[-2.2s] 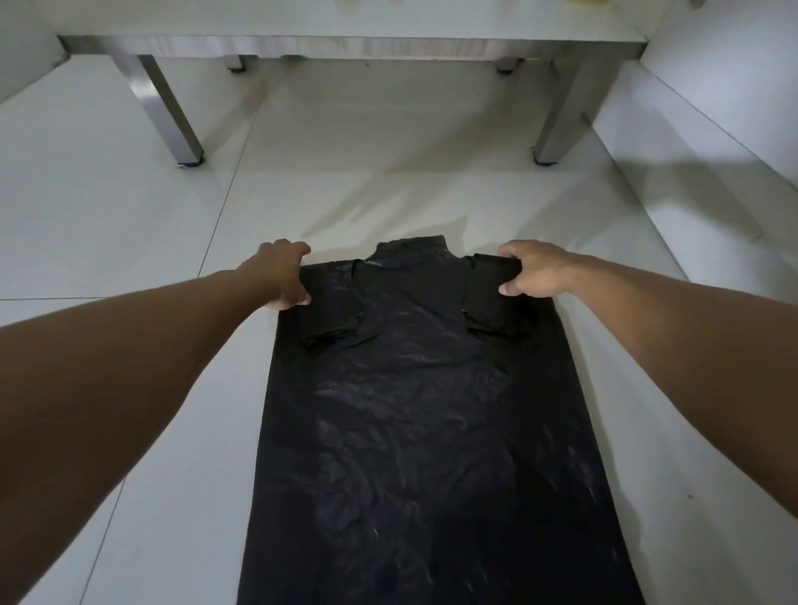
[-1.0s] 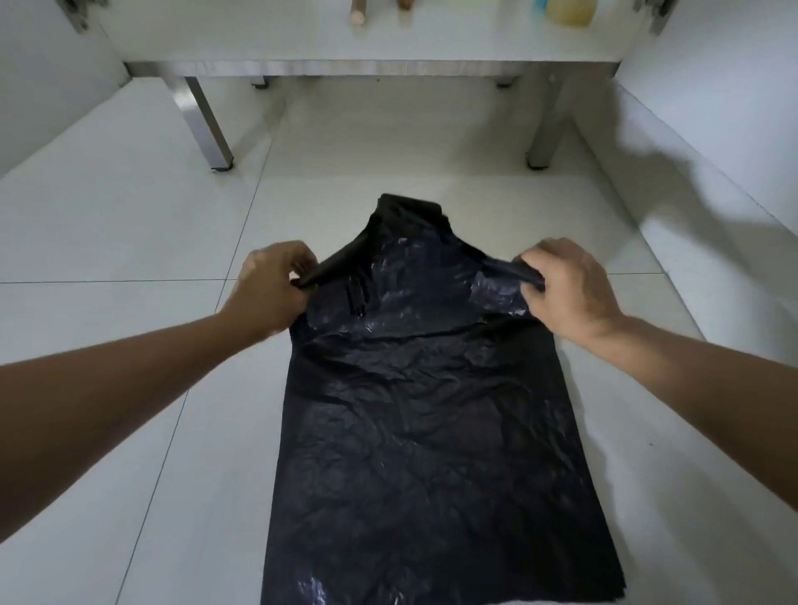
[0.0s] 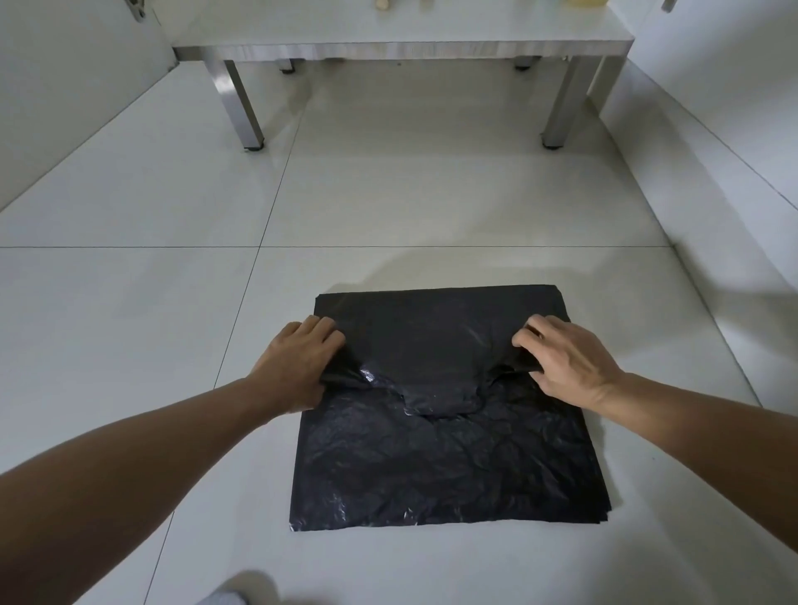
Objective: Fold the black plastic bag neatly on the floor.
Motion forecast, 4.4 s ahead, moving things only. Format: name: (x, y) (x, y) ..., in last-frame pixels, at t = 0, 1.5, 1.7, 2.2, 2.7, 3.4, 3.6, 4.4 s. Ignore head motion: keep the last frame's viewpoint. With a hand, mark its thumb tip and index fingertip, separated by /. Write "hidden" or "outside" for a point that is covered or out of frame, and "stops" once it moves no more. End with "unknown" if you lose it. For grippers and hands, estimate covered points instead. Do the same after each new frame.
black plastic bag: (444, 405) (440, 398) (440, 392) (453, 349) (441, 329) (443, 328) (438, 326) (436, 323)
left hand: (312, 393)/(331, 358) (388, 536)/(394, 444) (394, 529)/(402, 430) (338, 374)/(334, 373) (332, 304)/(337, 314) (321, 306)/(312, 318) (379, 325)/(373, 304) (395, 319)/(370, 289)
right hand: (543, 388)/(528, 352) (535, 489)/(530, 481) (534, 459)/(534, 462) (553, 345)/(542, 338) (515, 272)/(529, 267) (539, 244)/(546, 279) (486, 290)/(487, 296) (469, 305)/(479, 275)

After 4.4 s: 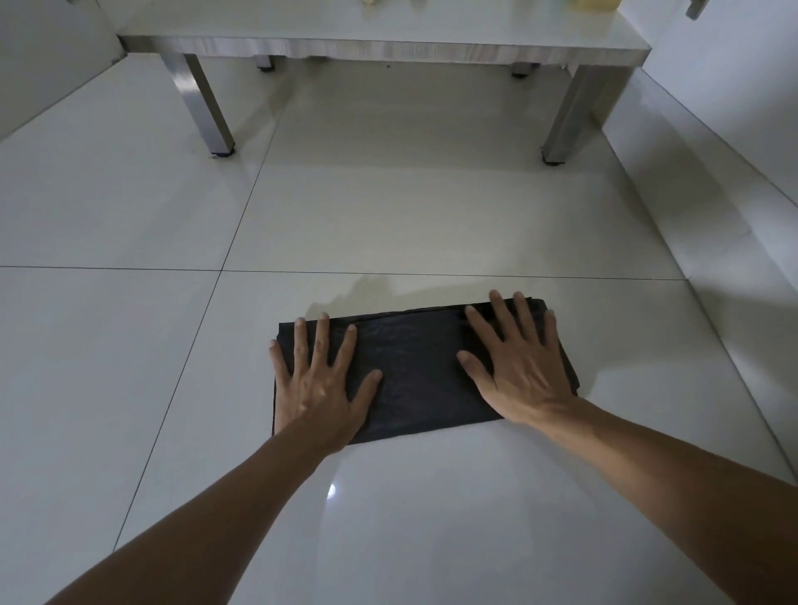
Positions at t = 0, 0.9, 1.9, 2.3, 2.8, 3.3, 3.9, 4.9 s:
black plastic bag: (424, 371) (419, 381) (434, 355) stops
left hand: (375, 368)/(347, 327) (332, 363)/(330, 318) (302, 440)/(323, 383) (405, 345)/(408, 299) (397, 343)/(375, 298) (358, 340)/(327, 299) (359, 343)/(336, 297) (364, 344)/(345, 301)
right hand: (463, 351)/(474, 311) (495, 349)/(485, 314) (558, 408)/(533, 387) (461, 330)/(456, 308) (448, 332)/(471, 296) (493, 332)/(515, 298) (495, 331)/(518, 292) (511, 338)/(532, 304)

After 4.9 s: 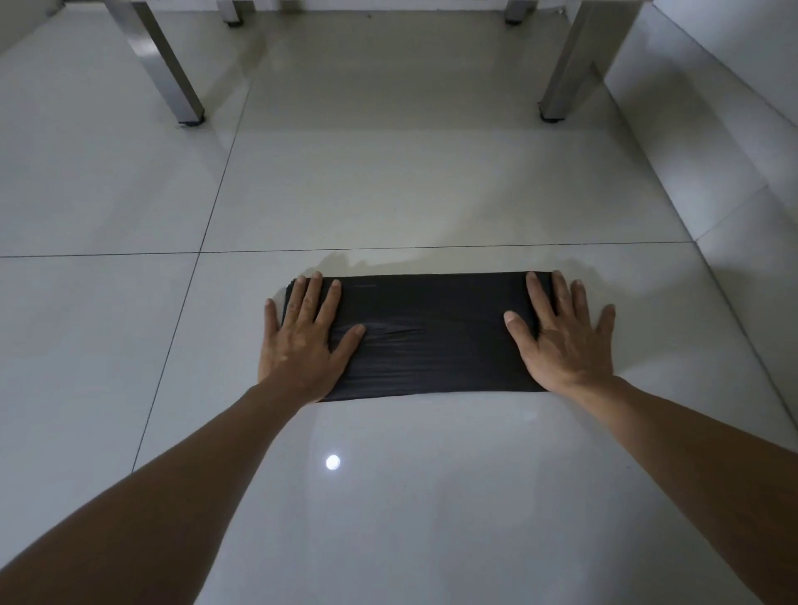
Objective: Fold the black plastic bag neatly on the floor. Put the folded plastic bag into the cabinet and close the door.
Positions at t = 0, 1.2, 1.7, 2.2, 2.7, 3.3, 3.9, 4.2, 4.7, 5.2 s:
black plastic bag: (429, 334) (446, 347) (434, 346) (367, 207) outside outside outside outside outside outside
left hand: (357, 325)/(334, 280) (308, 338)/(305, 330) (300, 344)/(299, 328) (234, 216)/(232, 206) outside outside outside outside outside outside
right hand: (511, 312)/(533, 275) (549, 298)/(555, 289) (545, 330)/(546, 319) (498, 169)/(502, 169) outside outside outside outside outside outside

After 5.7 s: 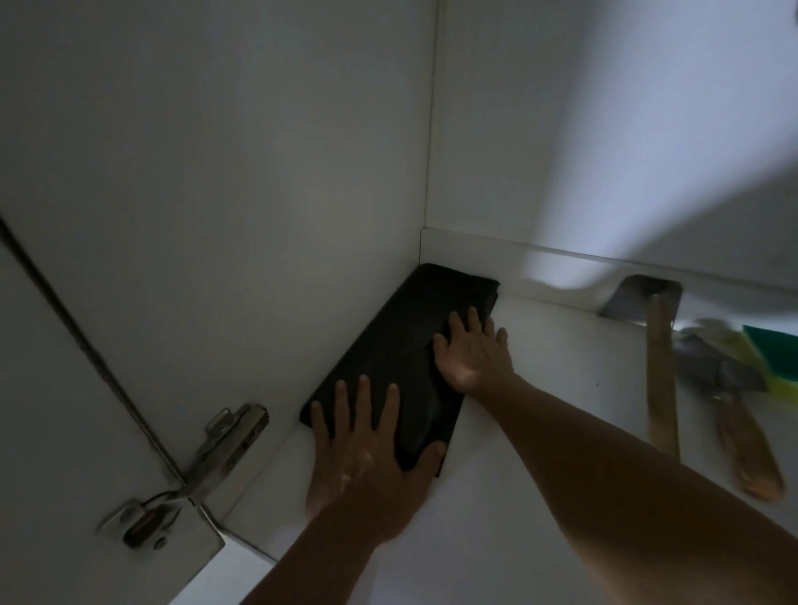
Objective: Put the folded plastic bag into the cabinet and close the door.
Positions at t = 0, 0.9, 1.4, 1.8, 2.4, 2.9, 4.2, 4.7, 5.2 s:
left hand: (440, 436)/(393, 386) (456, 515)/(419, 451) unknown
right hand: (435, 332)/(453, 309) (498, 413)/(506, 393) unknown

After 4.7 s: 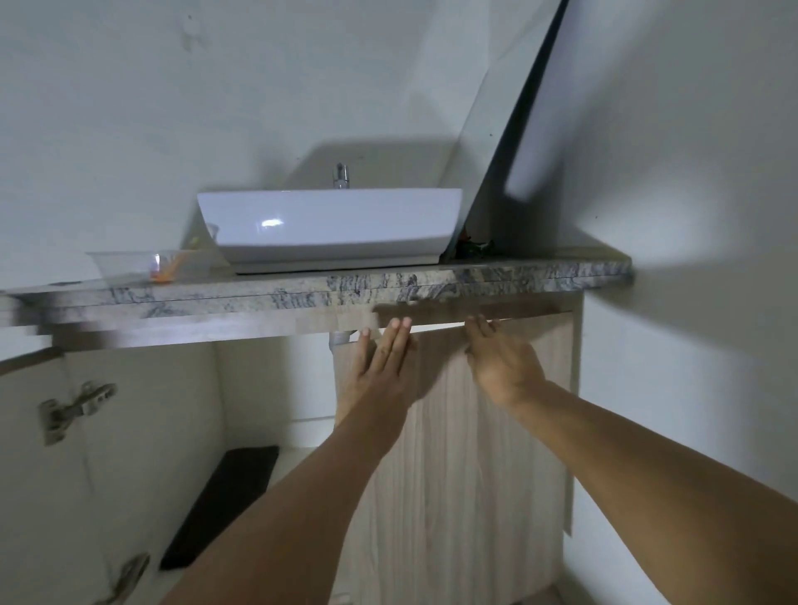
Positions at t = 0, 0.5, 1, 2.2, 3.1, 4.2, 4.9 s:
wood-grain cabinet door: (455, 468) (457, 451) (464, 454) (457, 447) stops
wood-grain cabinet door: (44, 486) (44, 486) (44, 486) outside outside (212, 479) (212, 481)
left hand: (395, 385)/(401, 330) (374, 375)/(387, 320) (364, 392)/(381, 328) outside outside/(42, 506) (265, 444)/(262, 368) (282, 447)/(264, 370)
right hand: (480, 349)/(472, 311) (471, 373)/(456, 313) (470, 370)/(449, 314) outside (18, 447)/(12, 461) (350, 405)/(336, 349) (345, 390)/(323, 338)

